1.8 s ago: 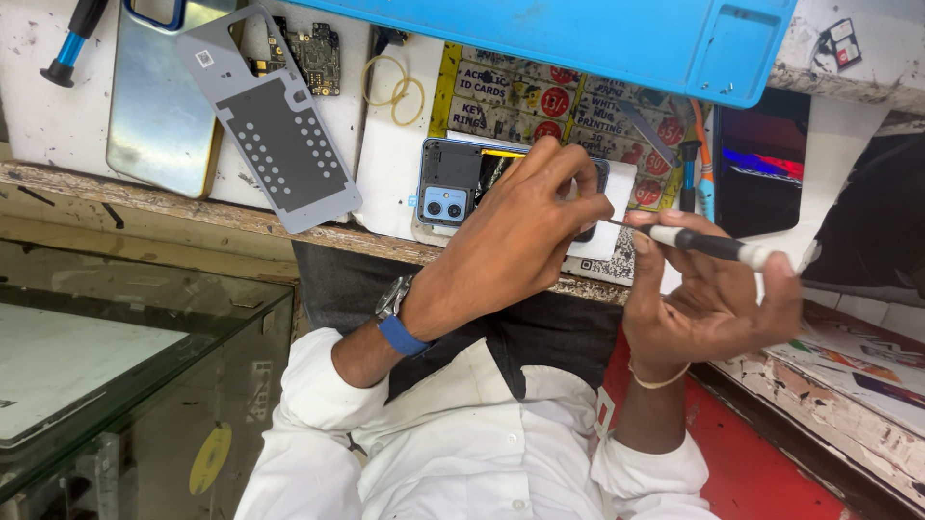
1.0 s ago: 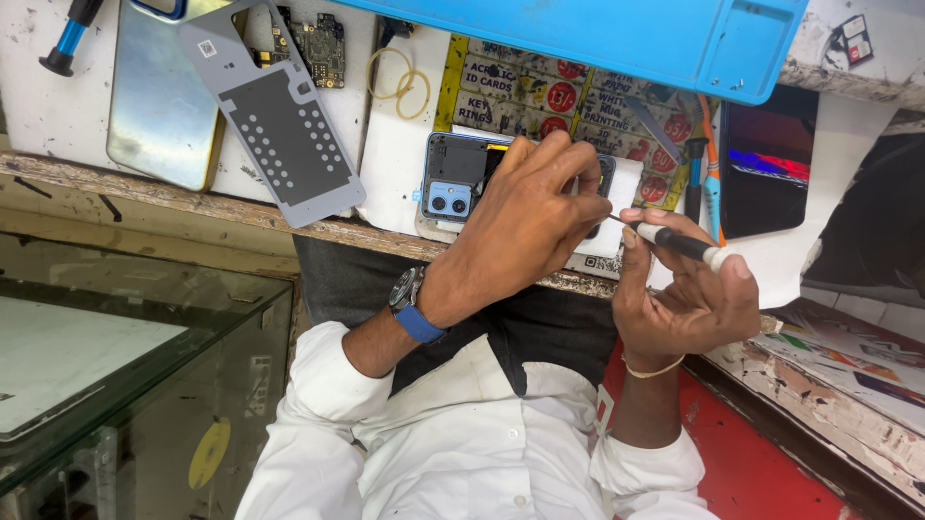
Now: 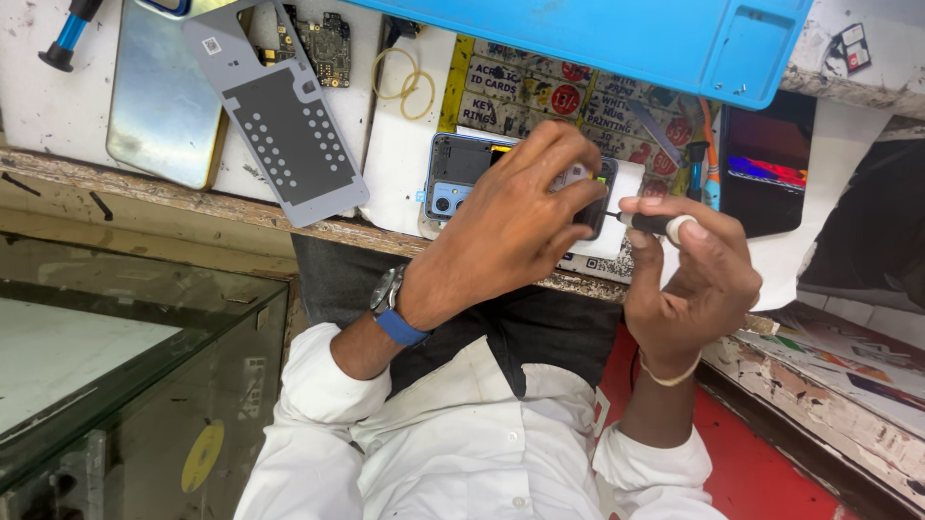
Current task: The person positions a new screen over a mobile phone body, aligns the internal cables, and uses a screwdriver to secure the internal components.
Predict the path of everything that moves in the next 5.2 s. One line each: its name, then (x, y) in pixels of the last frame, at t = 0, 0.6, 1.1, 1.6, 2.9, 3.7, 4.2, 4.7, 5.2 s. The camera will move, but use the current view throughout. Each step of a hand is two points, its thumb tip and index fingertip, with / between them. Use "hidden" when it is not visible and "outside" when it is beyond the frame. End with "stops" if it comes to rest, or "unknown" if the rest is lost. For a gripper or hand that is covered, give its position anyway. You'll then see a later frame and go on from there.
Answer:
black and white precision screwdriver: (655, 224) (660, 223) (670, 219) (672, 219) (764, 209) (758, 236) (748, 240) (687, 215) (684, 185)
opened blue phone with exposed battery: (516, 186) (535, 187) (535, 187) (535, 187) (535, 187) (535, 187) (535, 187) (523, 190) (517, 190)
left hand: (584, 237)/(598, 192) (570, 202)/(617, 136) outside (783, 50)/(739, 57) (626, 215)/(617, 194) (622, 253)/(623, 231) (608, 234)/(626, 215) (583, 218)/(602, 199) (584, 203)/(602, 175)
right hand: (625, 225)/(697, 222) (620, 226)/(711, 222) (633, 225)/(724, 222) (637, 221)/(726, 217) (699, 207)/(865, 234) (683, 233)/(845, 255) (680, 227)/(828, 261) (639, 210)/(749, 218) (637, 186)/(748, 190)

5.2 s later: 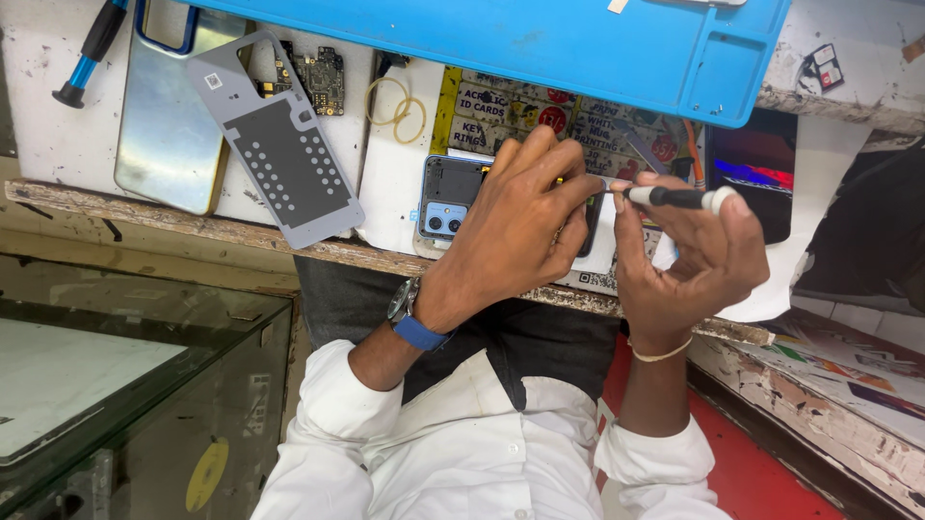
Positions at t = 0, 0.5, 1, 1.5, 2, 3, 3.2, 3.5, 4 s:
black and white precision screwdriver: (671, 196) (669, 180) (675, 215) (647, 216) (641, 219) (663, 206) (659, 208) (656, 206) (683, 209)
left hand: (575, 215)/(592, 187) (570, 208)/(589, 176) (568, 215)/(586, 182) (563, 250)/(573, 210) (560, 268)/(578, 210) (557, 270)/(576, 196) (557, 270)/(575, 195) (559, 269)/(575, 197) (665, 119)/(664, 92)
right hand: (627, 197)/(731, 202) (624, 182)/(728, 180) (630, 214)/(737, 218) (618, 219)/(693, 214) (615, 220)/(695, 227) (628, 217)/(715, 217) (628, 212)/(716, 216) (627, 212)/(712, 210) (635, 214)/(743, 209)

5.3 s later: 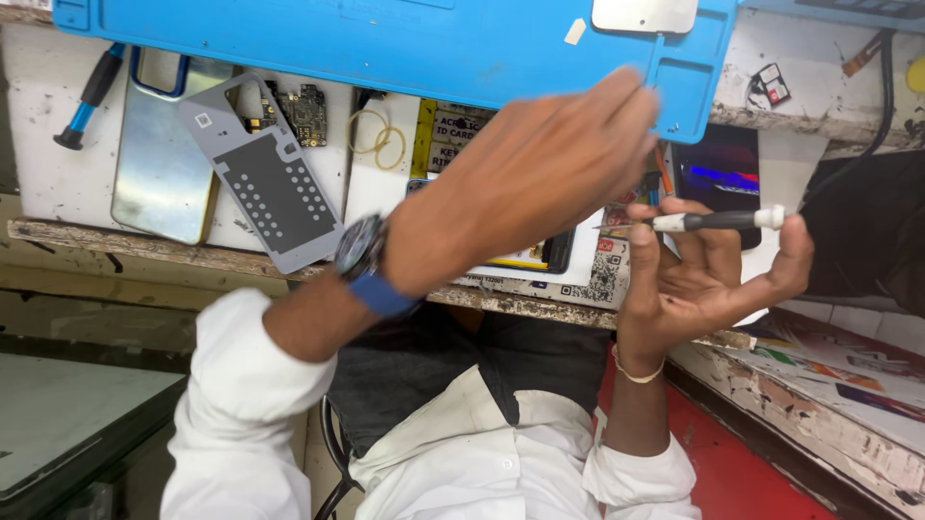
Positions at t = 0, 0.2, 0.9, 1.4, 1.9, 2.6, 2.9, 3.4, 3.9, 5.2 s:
black and white precision screwdriver: (705, 221) (715, 220) (686, 233) (665, 238) (655, 243) (629, 204) (627, 206) (613, 209) (609, 193) (611, 189)
opened blue phone with exposed battery: (499, 240) (499, 240) (499, 240) (499, 240) (499, 240) (476, 228) stops
left hand: (641, 150)/(620, 126) (571, 213)/(551, 200) (567, 247)/(538, 236) (566, 247)/(541, 238) (566, 246)/(544, 237) (544, 227)/(550, 205) (544, 225)/(547, 205) (543, 224)/(547, 203) (522, 241)/(539, 211) (544, 268)/(540, 222)
right hand: (650, 223)/(781, 237) (654, 225)/(794, 238) (630, 234)/(763, 252) (610, 235)/(726, 247) (607, 236)/(714, 254) (591, 206)/(679, 208) (588, 208)/(675, 206) (578, 207)/(651, 206) (588, 201)/(640, 193) (577, 196)/(651, 181)

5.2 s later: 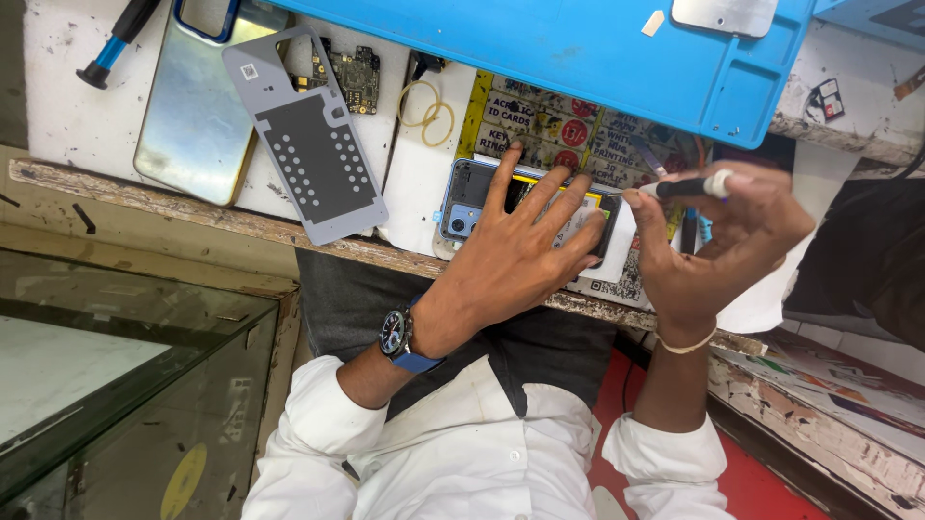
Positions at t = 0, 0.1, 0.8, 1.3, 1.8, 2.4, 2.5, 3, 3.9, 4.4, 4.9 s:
black and white precision screwdriver: (682, 186) (683, 177) (678, 179) (683, 186) (774, 214) (746, 208) (745, 206) (740, 215) (798, 210) (773, 209) (775, 220)
left hand: (589, 261)/(593, 213) (584, 256)/(588, 209) (584, 265)/(589, 212) (569, 244)/(592, 204) (750, 89)/(756, 74) (786, 56)/(826, 20) (799, 67)/(829, 36) (778, 47)/(809, 2) (796, 77)/(767, 79) (763, 128)/(758, 106) (624, 232)/(610, 223)
right hand: (640, 190)/(730, 182) (642, 194)/(731, 182) (636, 189)/(725, 181) (643, 184)/(732, 177) (724, 215)/(849, 230) (696, 213)/(817, 222) (689, 215)/(812, 222) (693, 220)/(813, 228) (692, 220)/(810, 227) (719, 218)/(846, 230) (711, 226)/(857, 241)

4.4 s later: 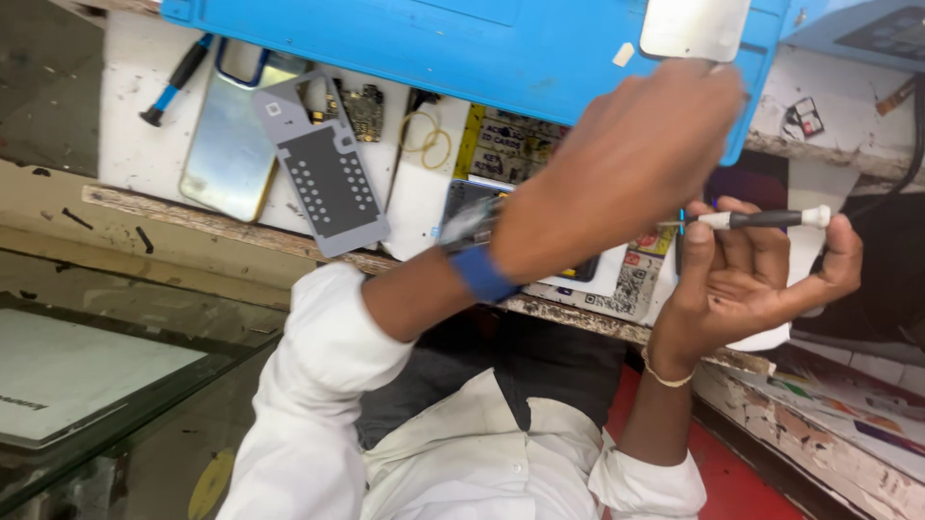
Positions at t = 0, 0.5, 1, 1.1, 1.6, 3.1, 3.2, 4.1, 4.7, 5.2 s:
black and white precision screwdriver: (752, 218) (753, 228) (740, 254) (729, 251) (722, 253) (677, 236) (678, 236) (672, 229) (665, 226) (666, 224)
left hand: (719, 141)/(711, 122) (604, 243)/(591, 234) (617, 257)/(602, 242) (618, 260)/(602, 243) (615, 261)/(603, 243) (590, 242)/(597, 224) (590, 241)/(598, 224) unknown
right hand: (702, 229)/(822, 236) (694, 237)/(833, 246) (686, 249)/(818, 276) (679, 249)/(809, 273) (672, 256)/(798, 274) (637, 235)/(722, 243) (637, 234)/(723, 244) (641, 228)/(716, 232) (639, 223)/(711, 235) (635, 223)/(714, 231)

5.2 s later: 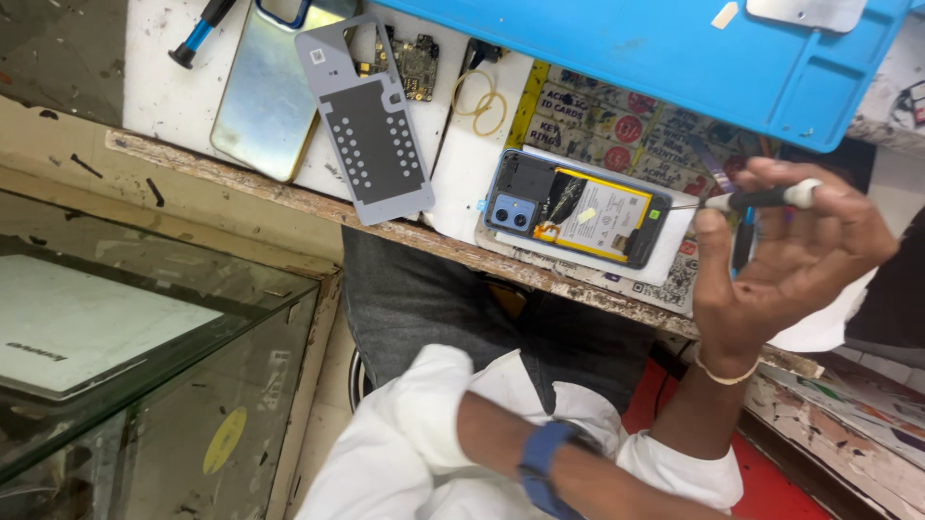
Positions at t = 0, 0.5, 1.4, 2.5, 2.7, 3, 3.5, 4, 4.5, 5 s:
black and white precision screwdriver: (752, 198) (750, 192) (793, 218) (783, 203) (828, 228) (851, 244) (858, 244) (845, 243) (860, 239) (776, 224)
opened blue phone with exposed battery: (577, 208) (580, 203) (609, 222) (601, 210) (615, 219) stops
left hand: outside (520, 235)/(501, 158) (568, 258)/(579, 172) (558, 248)/(567, 174) (574, 255)/(584, 173) (636, 200)/(658, 137) (811, 45)/outside (877, 89)/(911, 69) (747, 117)/(722, 105) (573, 242)/(569, 234)
right hand: (709, 195)/(815, 208) (710, 210)/(814, 210) (757, 216)/(844, 227) (755, 203)/(843, 213) (787, 231)/(906, 248) (817, 240)/outside (816, 238)/(914, 257) (807, 237)/(895, 255) (814, 236)/outside (718, 233)/(865, 245)

